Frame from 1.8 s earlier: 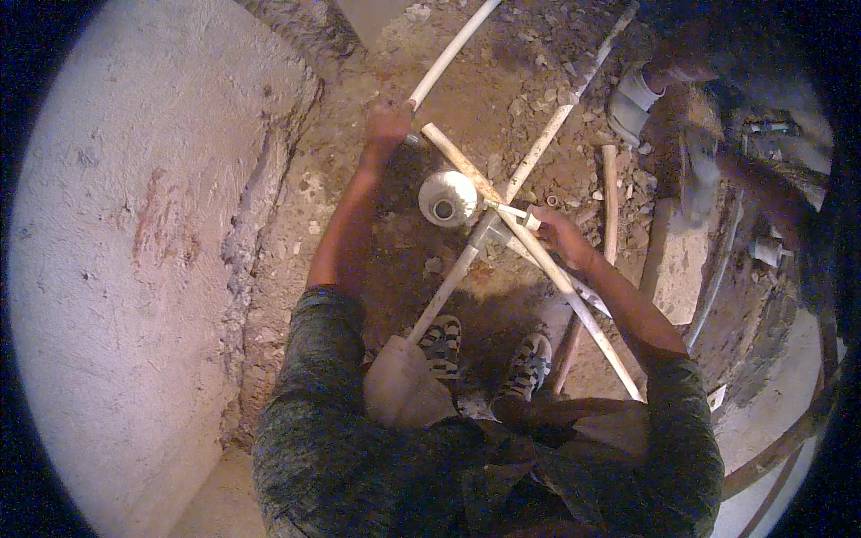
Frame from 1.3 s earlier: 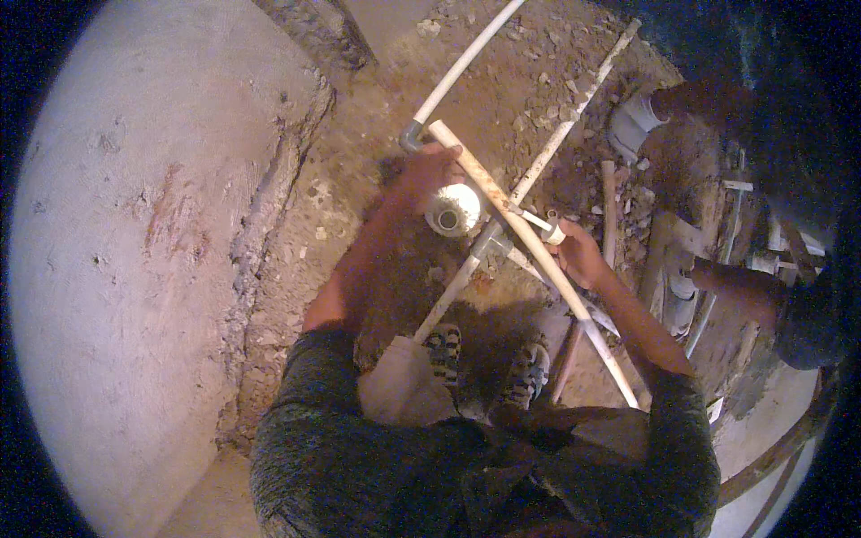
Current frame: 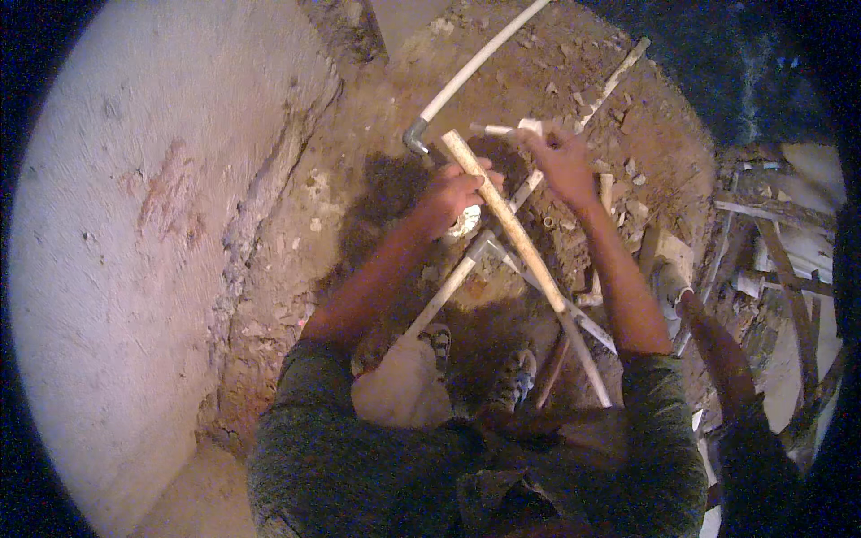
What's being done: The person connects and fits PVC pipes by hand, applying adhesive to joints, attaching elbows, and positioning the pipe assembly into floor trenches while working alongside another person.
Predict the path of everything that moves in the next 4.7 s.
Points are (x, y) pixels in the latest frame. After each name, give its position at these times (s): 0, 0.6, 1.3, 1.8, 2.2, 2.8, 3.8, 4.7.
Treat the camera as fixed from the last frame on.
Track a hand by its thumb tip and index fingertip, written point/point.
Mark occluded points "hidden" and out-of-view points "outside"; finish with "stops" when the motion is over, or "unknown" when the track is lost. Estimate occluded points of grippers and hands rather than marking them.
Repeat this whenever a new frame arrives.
long rust-stained cream PVC pipe: (535, 265) (486, 292) (492, 288) (501, 285) (502, 282) (499, 284) (507, 284) (516, 280)
white glue cap with applicator brush: (525, 129) (459, 217) (480, 196) (452, 160) (458, 159) (464, 168) (453, 177) (444, 185)
left hand: (480, 176)/(488, 166) (423, 232)/(435, 220) (432, 233)/(441, 225) (444, 227)/(448, 215) (448, 226)/(449, 215) (446, 230)/(453, 219) (458, 235)/(462, 222) (473, 234)/(467, 233)
right hand: (525, 134)/(527, 135) (462, 228)/(457, 201) (478, 204)/(486, 189) (453, 163)/(456, 159) (460, 160)/(463, 163) (468, 157)/(466, 167) (451, 187)/(461, 170) (439, 202)/(457, 169)

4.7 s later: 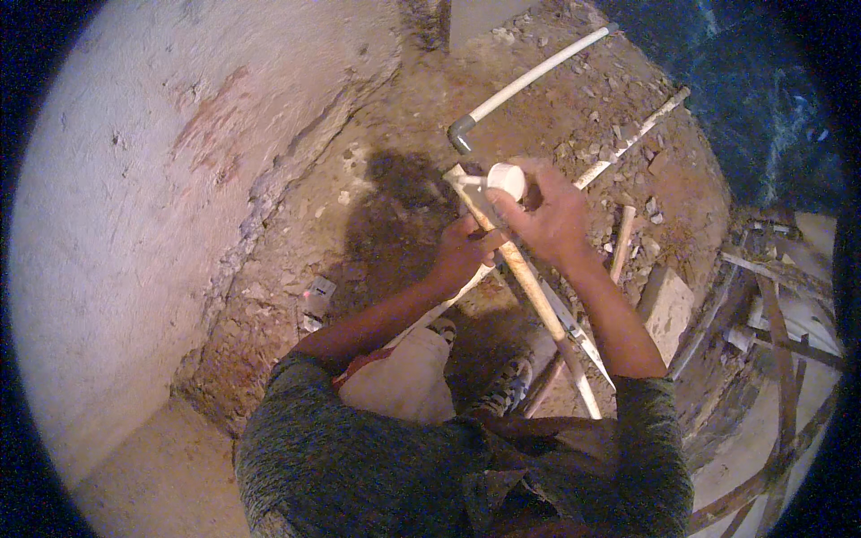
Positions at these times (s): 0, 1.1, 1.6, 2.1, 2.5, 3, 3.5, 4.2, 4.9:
long rust-stained cream PVC pipe: (531, 291) (527, 298) (528, 295) (599, 278) (608, 282) (609, 298) (614, 309) (610, 317) (641, 329)
white PVC pipe with gray elbow: (533, 74) (533, 74) (533, 74) (543, 70) (537, 74) (553, 54) (570, 54) (606, 58) outside
white glue cap with applicator brush: (502, 180) (501, 215) (494, 217) (486, 219) stops
left hand: (508, 235)/(501, 234) (495, 239)/(488, 241) (495, 241)/(489, 241) (479, 118)/(465, 109) (491, 125)/(475, 120) (525, 110)/(516, 110) (534, 113)/(523, 112) (560, 118)/(547, 112) (607, 48)/(580, 33)
right hand: (493, 195)/(514, 169) (492, 227)/(510, 211) (520, 266)/(517, 254) (590, 268)/(588, 263) (598, 273)/(600, 272) (590, 285)/(594, 277) (596, 294)/(603, 290) (600, 317)/(602, 316) (635, 334)/(620, 338)

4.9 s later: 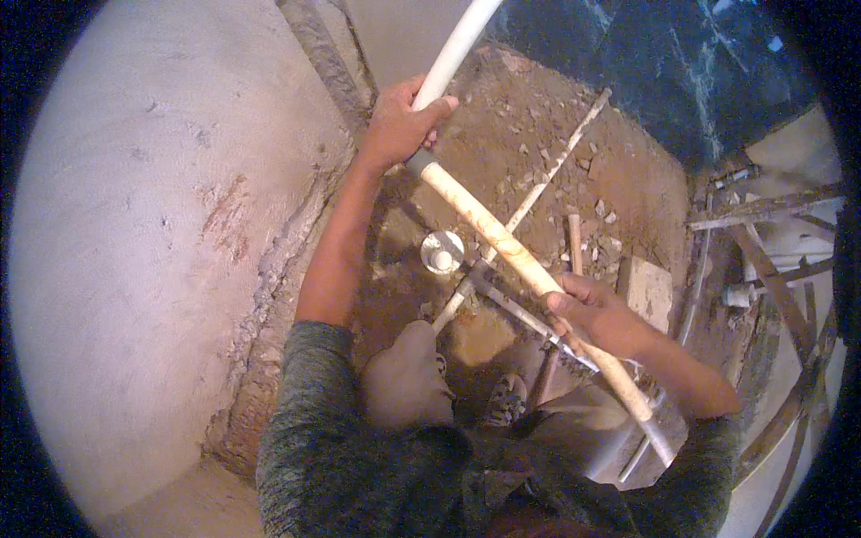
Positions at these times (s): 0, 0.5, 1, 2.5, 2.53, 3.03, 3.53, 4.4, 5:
long rust-stained cream PVC pipe: (557, 296) (502, 316) (496, 316) (492, 329) (491, 329) (493, 323) (488, 326) (494, 328) (499, 329)
white PVC pipe with gray elbow: (457, 47) (433, 37) (429, 71) (392, 60) (384, 61) (363, 60) (354, 46) (354, 61) (344, 67)
left hand: (458, 103)/(445, 98) (404, 121)/(392, 118) (401, 148)/(391, 142) (389, 141)/(377, 148) (386, 142)/(375, 148) (385, 139)/(373, 145) (377, 139)/(366, 150) (383, 140)/(373, 158) (387, 143)/(373, 145)
right hand: (548, 300)/(545, 310) (518, 326)/(498, 339) (496, 326)/(487, 344) (421, 248)/(408, 205) (419, 248)/(406, 205) (412, 267)/(401, 234) (412, 254)/(398, 233) (456, 172)/(408, 215) (435, 243)/(407, 218)

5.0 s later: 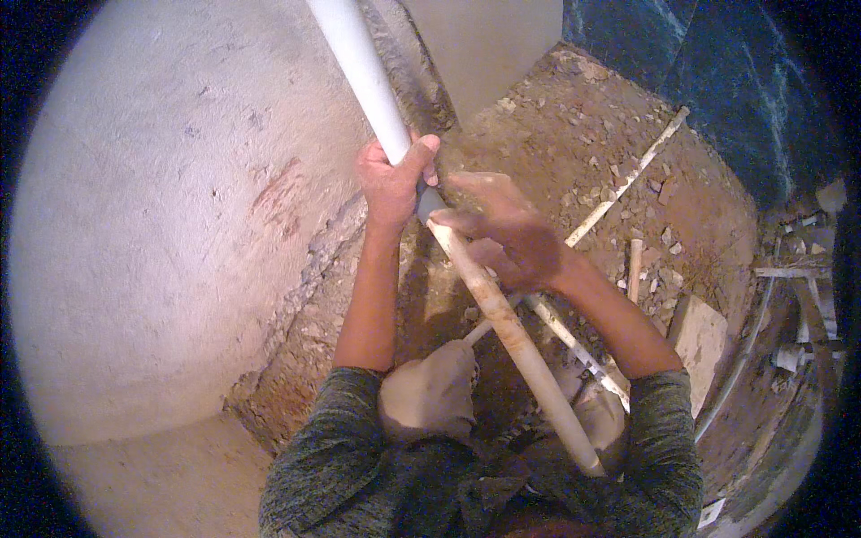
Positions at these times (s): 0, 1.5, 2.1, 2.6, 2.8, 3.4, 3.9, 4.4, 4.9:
long rust-stained cream PVC pipe: (523, 351) (518, 358) (521, 354) (518, 344) (526, 344) (575, 359) (623, 339) (606, 298) (589, 268)
white PVC pipe with gray elbow: (361, 62) (301, 46) (334, 64) (348, 60) (362, 55) (383, 3) (418, 56) (400, 49) (386, 46)
left hand: (431, 140)/(418, 141) (417, 135)/(407, 147) (425, 134)/(416, 149) (421, 125)/(412, 145) (419, 114)/(412, 132) (435, 60)/(431, 77) (437, 55)/(419, 60) (410, 44)/(387, 41) (406, 58)/(388, 54)
right hand: (467, 249)/(443, 220) (441, 284)/(422, 241) (469, 241)/(471, 195) (533, 305)/(527, 267) (593, 368)/(595, 326) (591, 448)/(615, 401) (629, 372)/(650, 348) (601, 304)/(614, 280) (580, 268)/(597, 259)

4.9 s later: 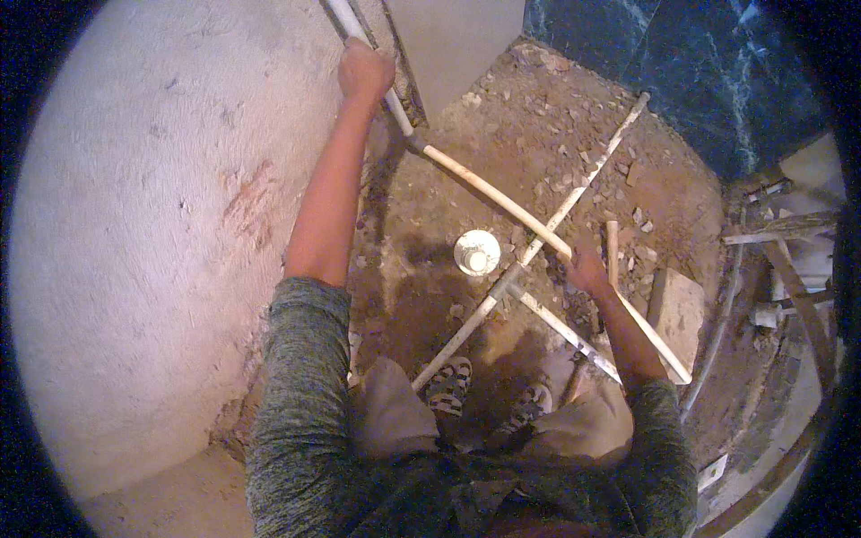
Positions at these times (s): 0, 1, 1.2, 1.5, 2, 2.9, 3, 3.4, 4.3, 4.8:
white PVC pipe with gray elbow: (359, 40) (350, 50) (353, 47) (365, 38) (356, 54) (333, 38) (340, 37) stops
left hand: (380, 52)/(360, 49) (386, 89)/(379, 76) (391, 94)/(391, 80) (403, 110)/(400, 104) (415, 122)/(410, 114) (383, 108)/(383, 96) (389, 113)/(387, 102) (421, 141)/(412, 130) (449, 166)/(435, 155) (448, 166)/(440, 153)
right hand: (560, 254)/(574, 243) (542, 248)/(554, 223) (545, 243)/(556, 217) (550, 250)/(566, 217) (574, 267)/(587, 237) (568, 264)/(580, 239) (569, 265)/(581, 242) (569, 261)/(583, 236) (582, 262)/(598, 240) (614, 268)/(631, 249)

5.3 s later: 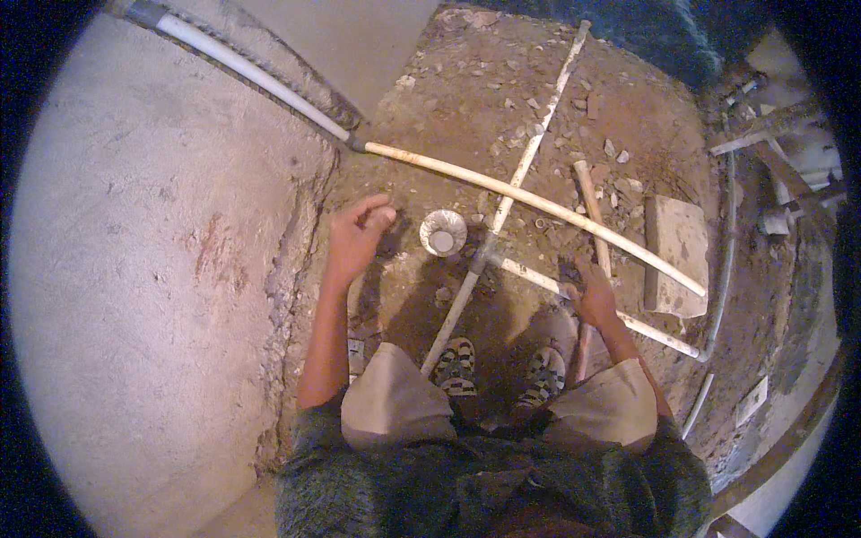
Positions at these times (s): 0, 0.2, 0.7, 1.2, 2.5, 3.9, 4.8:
left hand: (392, 214)/(386, 201) (396, 255)/(393, 244) (431, 281)/(431, 270) (435, 284)/(434, 271) (394, 394)/(405, 377) (405, 353)/(403, 347) (541, 427)/(546, 387)
right hand: (570, 287)/(579, 260) (565, 308)/(573, 282) (575, 301)/(573, 285) (570, 311)/(577, 300) (591, 399)/(594, 387) (638, 399)/(626, 399) (534, 331)/(529, 316)

